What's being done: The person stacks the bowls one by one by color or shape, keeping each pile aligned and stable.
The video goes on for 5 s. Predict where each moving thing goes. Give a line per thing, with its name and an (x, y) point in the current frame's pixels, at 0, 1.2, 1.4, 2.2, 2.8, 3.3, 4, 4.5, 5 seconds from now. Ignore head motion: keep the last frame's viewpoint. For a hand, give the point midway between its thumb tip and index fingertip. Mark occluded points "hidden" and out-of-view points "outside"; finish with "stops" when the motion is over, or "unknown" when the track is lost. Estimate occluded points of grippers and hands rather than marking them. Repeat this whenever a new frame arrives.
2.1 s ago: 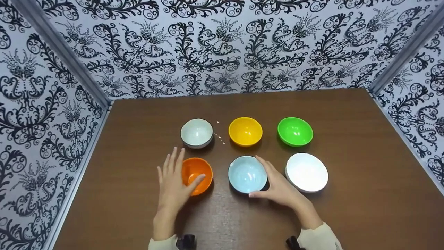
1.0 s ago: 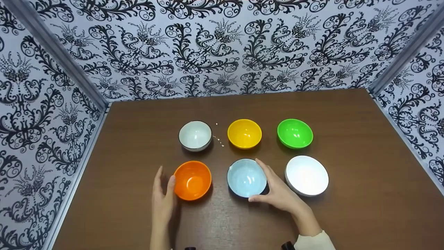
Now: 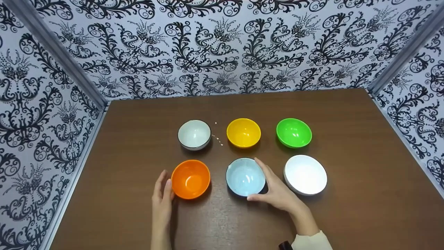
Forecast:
left hand: (168, 177) (173, 181) (173, 182) stops

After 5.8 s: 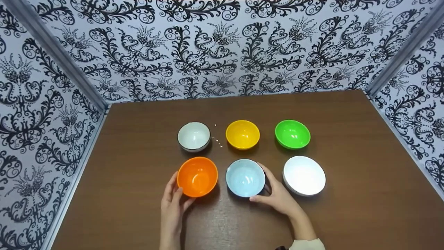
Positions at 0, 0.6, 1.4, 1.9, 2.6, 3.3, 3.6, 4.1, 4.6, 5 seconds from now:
orange bowl: (198, 177) (203, 176) (214, 174) (222, 175) (234, 176) (240, 178) (241, 176) (244, 176) stops
left hand: (180, 182) (185, 179) (197, 177) (205, 176) (216, 176) (224, 176) (225, 176) (227, 176) stops

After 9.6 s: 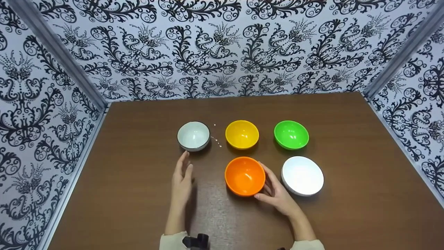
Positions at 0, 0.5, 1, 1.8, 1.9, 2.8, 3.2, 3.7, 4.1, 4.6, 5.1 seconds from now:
left hand: (190, 160) (186, 156) (182, 149) (182, 148) (182, 148) (180, 143) stops

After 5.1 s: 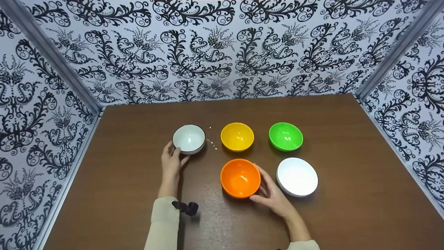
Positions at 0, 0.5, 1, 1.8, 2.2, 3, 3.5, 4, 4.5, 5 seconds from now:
white bowl with dark rim: (189, 140) (188, 141) (188, 143) (199, 145) (206, 146) (214, 149) (222, 153) (231, 158) (237, 162) (241, 162)
left hand: (176, 146) (176, 149) (175, 151) (184, 150) (190, 150) (199, 152) (206, 153) (214, 157) (219, 160) (228, 163)
right hand: (253, 182) (253, 182) (253, 182) (253, 182) (254, 182) (260, 178) (258, 171) (255, 168) stops

